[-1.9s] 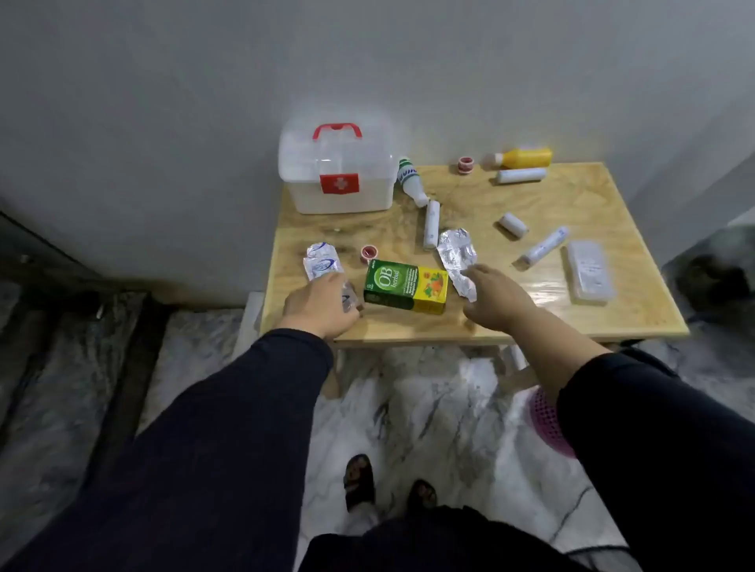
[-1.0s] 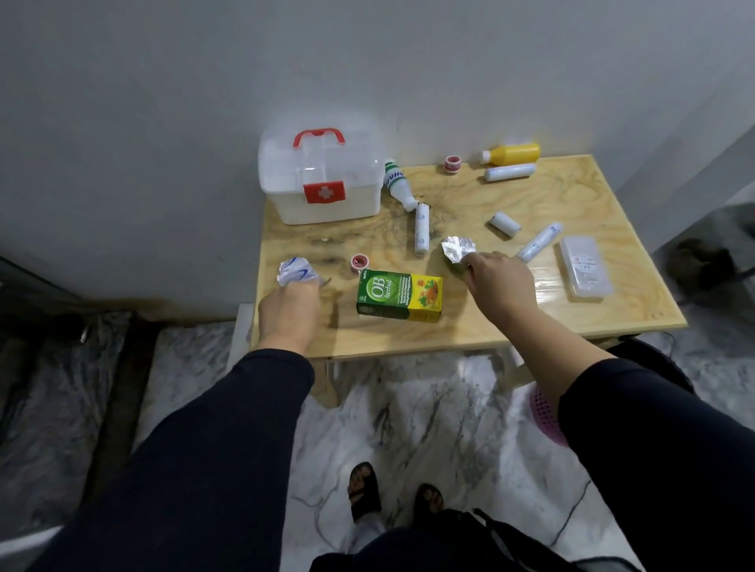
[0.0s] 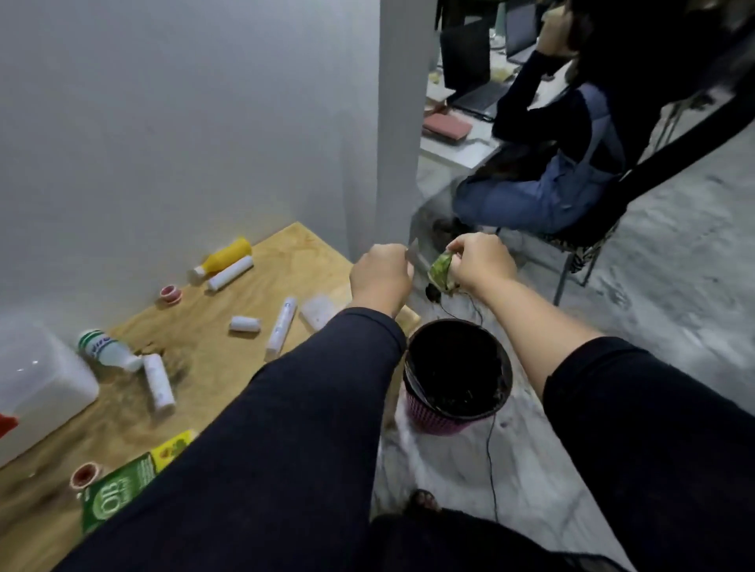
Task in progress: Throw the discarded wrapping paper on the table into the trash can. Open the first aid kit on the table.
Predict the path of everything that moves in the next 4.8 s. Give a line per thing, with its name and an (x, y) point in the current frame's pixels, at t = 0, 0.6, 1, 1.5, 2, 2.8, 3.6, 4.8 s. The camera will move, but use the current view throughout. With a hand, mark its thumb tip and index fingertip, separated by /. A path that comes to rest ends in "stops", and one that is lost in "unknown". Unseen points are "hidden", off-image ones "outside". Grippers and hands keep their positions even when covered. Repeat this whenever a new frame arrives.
blue and white wrapper: (413, 251) (473, 320) (455, 357) hidden hidden hidden hidden hidden
silver foil wrapper: (441, 271) (472, 360) (465, 392) stops
first aid kit with clear lid: (30, 389) (30, 389) (30, 389) (30, 389) (30, 389) (9, 398) outside outside
left hand: (402, 260)/(400, 270) (463, 297)/(464, 302) (453, 294)/(453, 298) (315, 319)/(314, 307) outside outside outside outside
right hand: (456, 254)/(444, 248) (502, 301)/(493, 295) (489, 294)/(483, 290) (352, 321)/(357, 297) (92, 434)/(93, 397) (22, 423)/outside outside outside

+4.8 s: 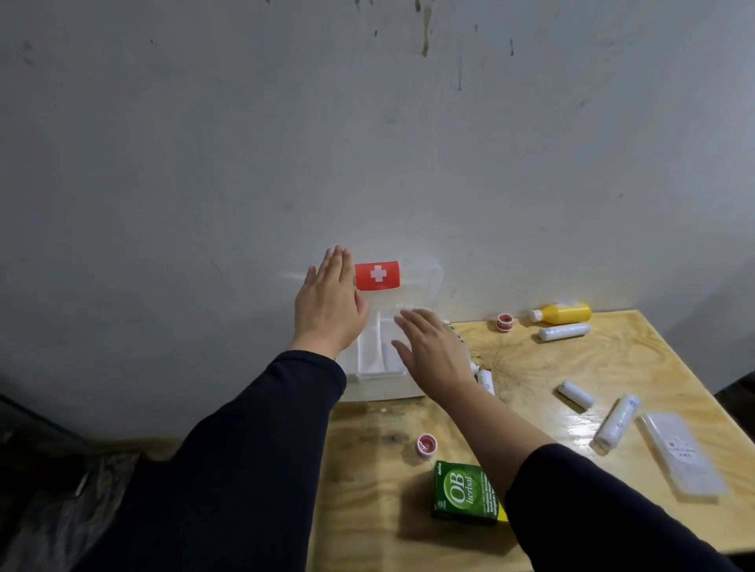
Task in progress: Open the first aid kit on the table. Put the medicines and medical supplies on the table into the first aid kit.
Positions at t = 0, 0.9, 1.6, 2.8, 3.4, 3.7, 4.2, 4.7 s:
first aid kit with clear lid: (380, 324) (388, 337) (381, 343) stops
green and yellow medicine box: (471, 493) (471, 493) (472, 490) (397, 354) (395, 361) (399, 372) stops
clear plastic case: (682, 454) (682, 454) (682, 454) (682, 454) (682, 454) (682, 454) (682, 454) (673, 440)
left hand: (357, 282)/(341, 244) (372, 268)/(342, 230) (380, 379)/(359, 348) (380, 379)/(359, 347) (381, 379)/(360, 350) (390, 360)/(370, 335) (571, 403)/(560, 394) (601, 417)/(592, 414)
right hand: (392, 340)/(400, 313) (400, 372)/(421, 332) (469, 521)/(480, 443) (395, 362)/(397, 338) (405, 360)/(399, 334) (463, 350)/(452, 330) (668, 455)/(662, 436) (671, 461)/(701, 454)

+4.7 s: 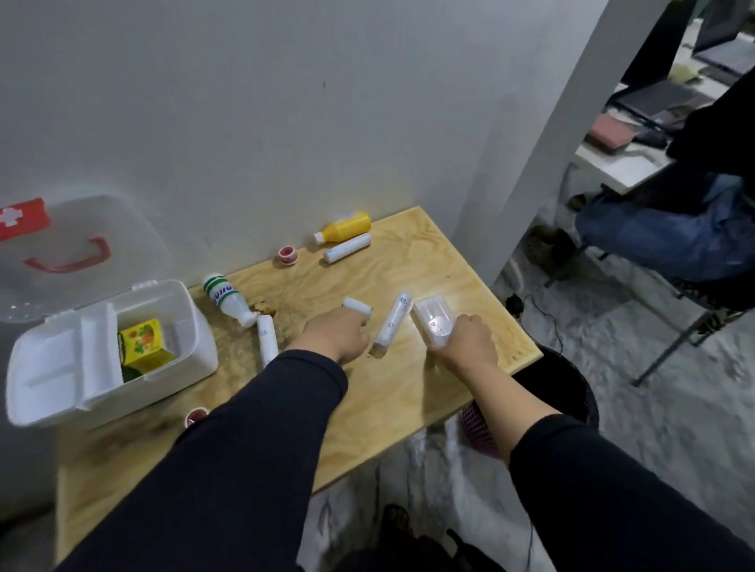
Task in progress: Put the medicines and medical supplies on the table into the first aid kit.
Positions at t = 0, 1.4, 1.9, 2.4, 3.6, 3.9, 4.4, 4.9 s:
clear plastic case: (436, 321) (135, 331) stops
white bottle with green label: (228, 300) (228, 300) (228, 300) (228, 300) (149, 281) (171, 322) (167, 317) (167, 317)
left hand: (365, 327)/(367, 324) (104, 379)/(50, 351) (106, 379)/(53, 351) (124, 374)/(71, 345) (125, 375)/(75, 358) (125, 374)/(71, 348) (109, 320)/(84, 341) (265, 258)/(264, 262)
right hand: (433, 341)/(458, 325) (154, 338)/(147, 307) (140, 352)/(146, 305) (220, 293)/(225, 277) (120, 255)/(125, 233) (149, 302)/(150, 282) (165, 265)/(170, 256) (330, 240)/(322, 233)

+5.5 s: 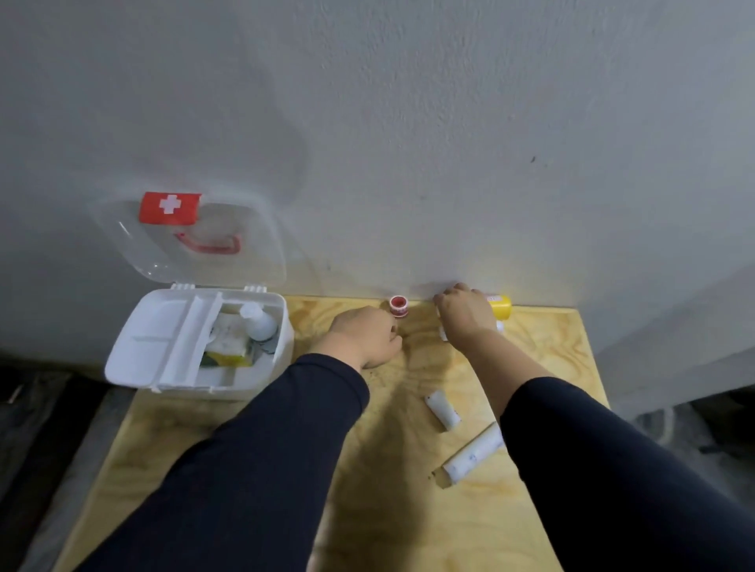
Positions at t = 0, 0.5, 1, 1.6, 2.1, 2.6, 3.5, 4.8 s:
yellow bottle with white cap: (493, 307) (438, 292) (261, 314) (252, 359) (257, 351) stops
long white bandage roll: (323, 408) (323, 408) (323, 408) (323, 408) (320, 415) (372, 389) (478, 419) (213, 324)
long white bandage roll: (471, 455) (471, 455) (471, 455) (471, 455) (471, 455) (471, 455) (486, 432) hidden
left hand: (398, 333)/(391, 340) (374, 329)/(374, 327) (207, 342)/(220, 325) (216, 376)/(203, 325) (215, 376)/(200, 327) (215, 375)/(201, 327) (219, 372)/(206, 326) (162, 367)/(179, 332)
right hand: (454, 312)/(443, 305) (440, 262)/(441, 241) (257, 271)/(277, 246) (249, 348)/(257, 322) (320, 375)/(334, 369) (369, 407)/(377, 413) (481, 440)/(474, 433) (206, 360)/(215, 326)

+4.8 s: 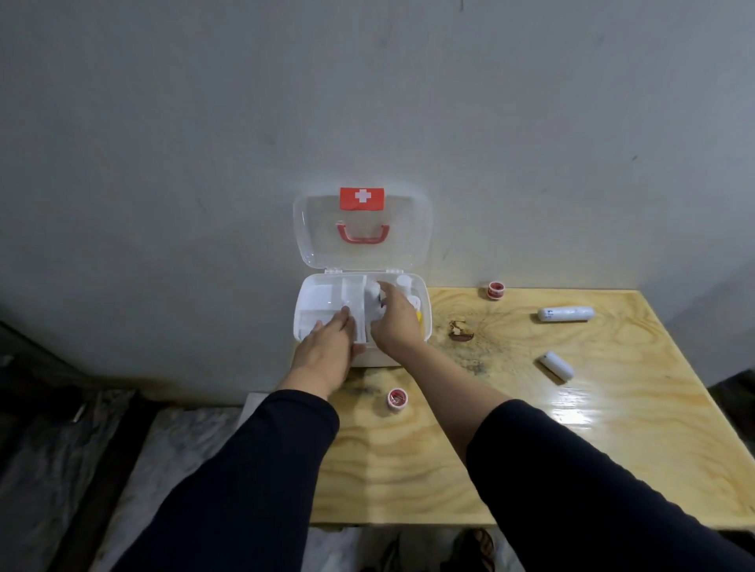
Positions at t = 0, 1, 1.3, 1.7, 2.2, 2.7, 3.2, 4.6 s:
long white bandage roll: (376, 295) (384, 320) (386, 327) stops
short white bandage roll: (557, 366) (551, 361) (549, 360) (557, 330) (487, 327) (406, 323) (312, 318) hidden
long white bandage roll: (565, 315) (565, 315) (565, 315) (549, 315) (547, 323) (435, 254) (307, 295) (349, 307)
left hand: (349, 326)/(347, 303) (443, 291)/(443, 281) (502, 328)/(498, 323) (512, 318)/(509, 308) (515, 319)/(510, 309) (397, 277)/(396, 253) (321, 346)/(317, 329) (331, 336)/(311, 295)
right hand: (378, 322)/(377, 297) (519, 316)/(500, 299) (551, 354)/(546, 346) (557, 339)/(545, 299) (560, 335)/(549, 312) (438, 276)/(438, 249) (308, 318)/(314, 284) (356, 287)/(357, 277)

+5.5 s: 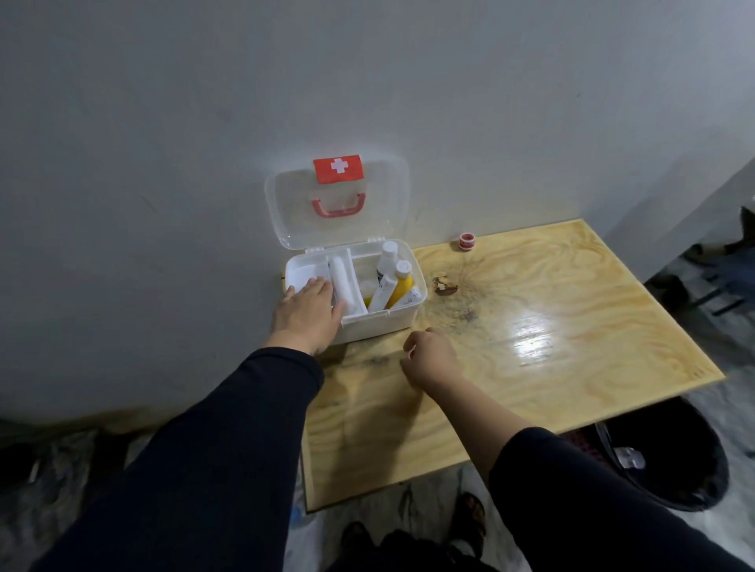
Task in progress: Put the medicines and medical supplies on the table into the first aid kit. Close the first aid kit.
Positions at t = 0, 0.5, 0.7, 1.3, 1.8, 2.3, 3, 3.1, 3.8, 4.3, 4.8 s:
red and white tape roll: (412, 351) hidden hidden hidden hidden hidden (314, 261) stops
red and white tape roll: (467, 242) (467, 242) (467, 242) (465, 238) (481, 253) (338, 265) (299, 275) stops
left hand: (340, 297)/(327, 278) (417, 234)/(410, 244) (446, 242)/(441, 248) (452, 253)/(448, 254) (451, 262)/(453, 260) (334, 309)/(295, 282) (325, 305)/(286, 276) (324, 305)/(284, 276) (324, 298)/(274, 260) (324, 262)/(316, 237) (353, 295)/(329, 254)
right hand: (406, 355)/(406, 348) (482, 274)/(474, 272) (489, 242)/(476, 239) (470, 233)/(463, 228) (482, 248)/(480, 249) (334, 260)/(332, 246) (322, 259)/(308, 251) (321, 261)/(306, 250) (358, 185)/(343, 167) (379, 286)/(362, 266) (376, 308)/(378, 289)

